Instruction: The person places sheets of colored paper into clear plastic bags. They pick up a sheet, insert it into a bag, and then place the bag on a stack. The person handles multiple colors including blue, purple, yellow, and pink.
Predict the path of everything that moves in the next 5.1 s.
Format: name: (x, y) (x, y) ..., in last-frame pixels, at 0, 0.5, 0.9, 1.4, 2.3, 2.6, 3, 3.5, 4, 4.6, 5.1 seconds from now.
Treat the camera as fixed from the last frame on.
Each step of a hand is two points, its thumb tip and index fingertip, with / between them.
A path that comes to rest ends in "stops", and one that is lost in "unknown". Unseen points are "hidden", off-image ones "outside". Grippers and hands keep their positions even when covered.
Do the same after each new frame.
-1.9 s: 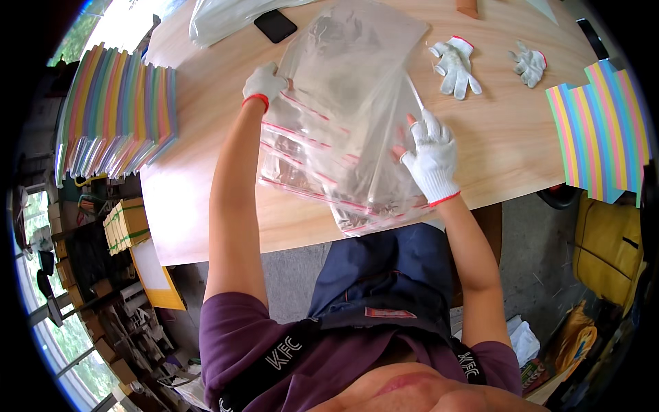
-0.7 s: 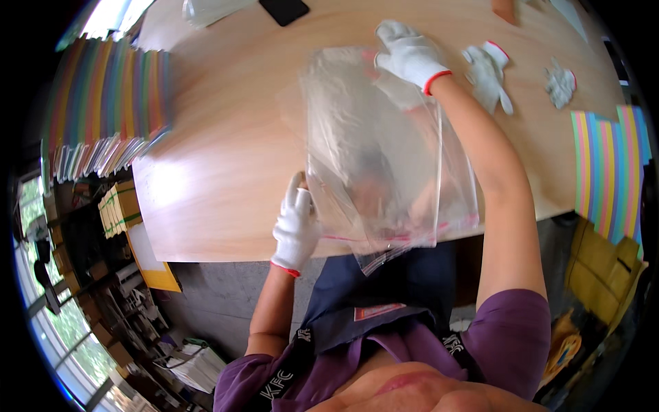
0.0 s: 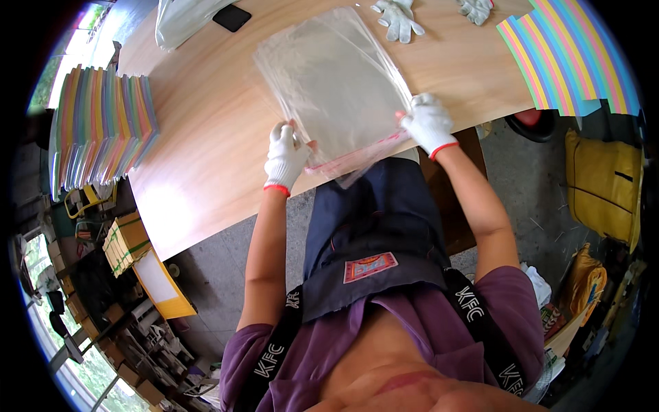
tall stack of colored paper: (568, 60) (568, 60) (568, 60) (568, 60) (568, 60) (568, 60) (568, 60) (568, 60) (570, 64) (552, 67) (541, 63)
white work glove with red cuff: (476, 9) (476, 9) (476, 9) (476, 9) (476, 9) (476, 9) (476, 9) (474, 1) outside stops
left hand: (311, 143)/(293, 125) (308, 121)/(293, 100) (294, 98)/(269, 90) (302, 140)/(279, 118) outside outside (506, 137)/(512, 113) (478, 40)/(474, 25) (501, 12)/(491, 15) (451, 16)/(444, 18) (421, 36)/(416, 28)
right hand: (401, 116)/(417, 101) (378, 79)/(391, 61) (361, 46)/(368, 40) (405, 54)/(410, 39) outside outside (574, 187)/(578, 169) (567, 111)/(564, 104) (563, 111)/(559, 104) (538, 134)/(532, 127) (518, 134)/(510, 128)

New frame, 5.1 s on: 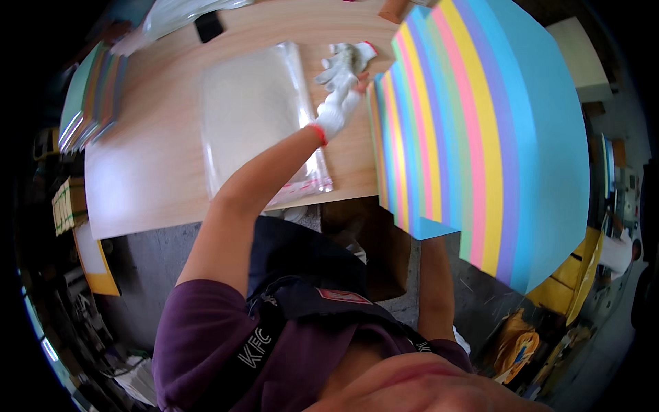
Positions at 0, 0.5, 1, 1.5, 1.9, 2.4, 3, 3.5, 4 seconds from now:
stack of clear plastic bags: (257, 118) (259, 122) (261, 117) (259, 118) (263, 123) (255, 125) (250, 119) (254, 125) (225, 161)
tall stack of colored paper: (479, 144) (458, 129) stops
left hand: (358, 92)/(360, 82) (234, 311)/(227, 290) (237, 302)/(234, 289) (238, 301)/(234, 289) (238, 302)/(234, 291) (236, 297)/(230, 287) (233, 302)/(231, 294) (215, 251)/(216, 248) (189, 242)/(188, 231)
right hand: (449, 205)/(443, 197) (310, 174)/(312, 157) (316, 169)/(315, 155) (314, 167)/(313, 156) (321, 173)/(317, 157) (314, 166)/(311, 156) (307, 174)/(315, 157) (313, 173)/(310, 154) (331, 245)/(320, 246)

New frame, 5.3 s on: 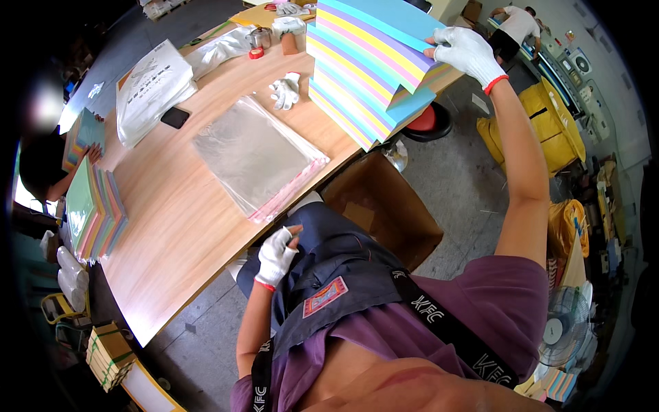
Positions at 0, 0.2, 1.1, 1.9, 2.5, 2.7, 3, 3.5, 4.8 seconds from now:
blue paper sheets: (396, 15) (398, 23) (435, 47) (387, 9) (371, 71) (328, 158) (324, 217) (316, 181) (273, 191)
clear plastic bag: hidden hidden hidden hidden (248, 156) (219, 154) (243, 152) (239, 148) (245, 176)
left hand: (297, 239)/(299, 227) (295, 217)/(299, 206) (392, 86)/(392, 59) (404, 100)/(396, 61) (263, 186)/(259, 180) (248, 190)/(246, 182) (245, 194)/(244, 189) (237, 198)/(239, 189) (302, 218)/(299, 212)
right hand: (428, 50)/(435, 41) (425, 51)/(431, 41) (430, 60)/(434, 48) (464, 22)/(452, 29) (455, 64)/(441, 64) (411, 129)/(391, 127) (373, 192)/(356, 192) (360, 185)/(351, 183) (316, 200)/(311, 195)

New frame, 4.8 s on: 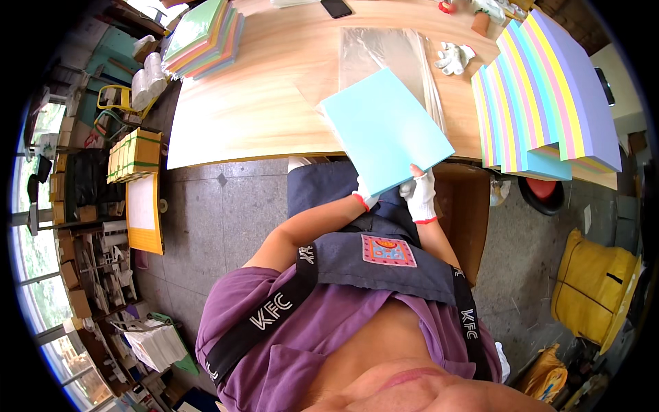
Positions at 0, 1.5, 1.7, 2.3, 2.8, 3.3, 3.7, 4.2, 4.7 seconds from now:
blue paper sheets: (386, 129) (386, 115) (386, 115) (386, 115) (387, 118) (389, 117) (387, 133) stops
clear plastic bag: (369, 98) (390, 115) (385, 123) (382, 123) (382, 124) (384, 120) (386, 131) stops
left hand: (388, 170)/(389, 163) (339, 171)/(344, 173) (334, 175)/(339, 178) (331, 177)/(334, 180) (337, 162)/(349, 153) (334, 177)/(341, 167) (332, 156)/(335, 164) (335, 154)/(342, 161) (352, 151)/(351, 154)
right hand: (413, 167)/(412, 159) (410, 172)/(405, 177) (485, 191)/(482, 194) (406, 175)/(403, 178) (448, 202)/(454, 190) (417, 179)/(414, 171) (422, 169)/(422, 177) (426, 174)/(425, 182) (425, 166)/(418, 175)

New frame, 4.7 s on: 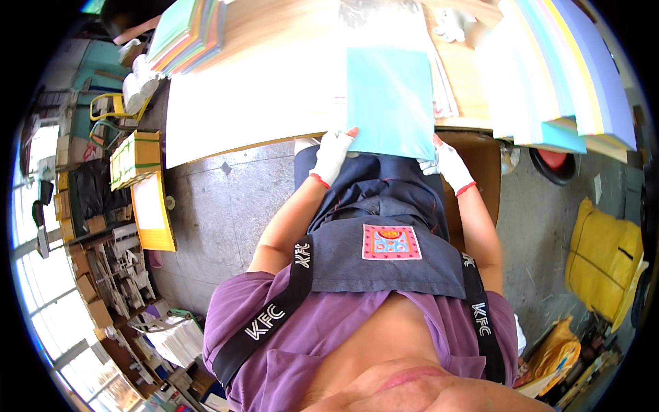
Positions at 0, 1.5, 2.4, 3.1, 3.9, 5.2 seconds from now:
blue paper sheets: (389, 103) (242, 108) stops
purple paper sheets: (602, 72) (602, 72) (607, 107) (617, 123) hidden (604, 87)
clear plastic bag: (389, 101) (242, 108) stops
left hand: (354, 129)/(353, 132) (359, 132)/(356, 114) (384, 122)/(380, 100) (385, 122)/(381, 101) (554, 106)/(564, 81) (356, 103)/(362, 91)
right hand: (433, 138)/(426, 148) (452, 86)/(453, 83) (597, 122)/(610, 115) (604, 123)/(615, 114) (610, 121)/(618, 118) unknown

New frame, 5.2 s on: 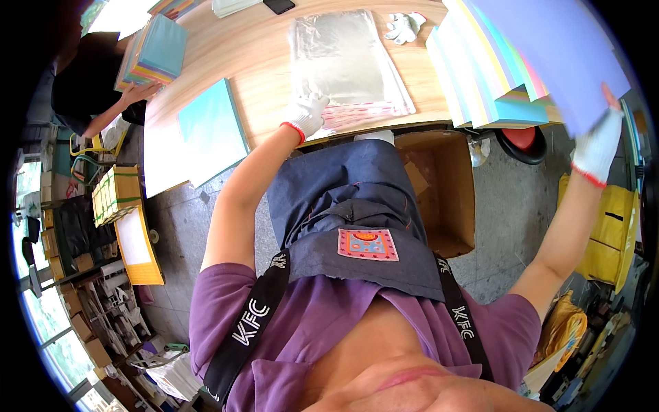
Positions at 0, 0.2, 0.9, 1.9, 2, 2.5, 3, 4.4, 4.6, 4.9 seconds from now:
purple paper sheets: (551, 51) (429, 105) (385, 143) (383, 118) (381, 117) (356, 113) (364, 105) (355, 88) (355, 88) (351, 91)
clear plastic bag: (338, 64) (316, 45) (333, 64) (335, 62) (334, 62) (336, 86) (359, 88) (349, 93) (356, 98) (354, 103)
left hand: (318, 115)/(323, 103) (325, 105)/(328, 93) (315, 117)/(320, 105) (329, 126)/(331, 123) (339, 120)/(341, 113) (348, 139)/(354, 139) (363, 173)/(366, 173) (326, 170)/(330, 174) (315, 168)/(315, 164) (320, 158)/(338, 146)
right hand: (609, 89)/(599, 75) (531, 138)/(514, 125) (437, 162)/(428, 155) (426, 147)/(418, 143) (422, 148)/(415, 142) (393, 144)/(392, 132) (383, 145)/(385, 138) (451, 140)/(446, 145) (494, 199)/(492, 199) (427, 151)/(428, 130)

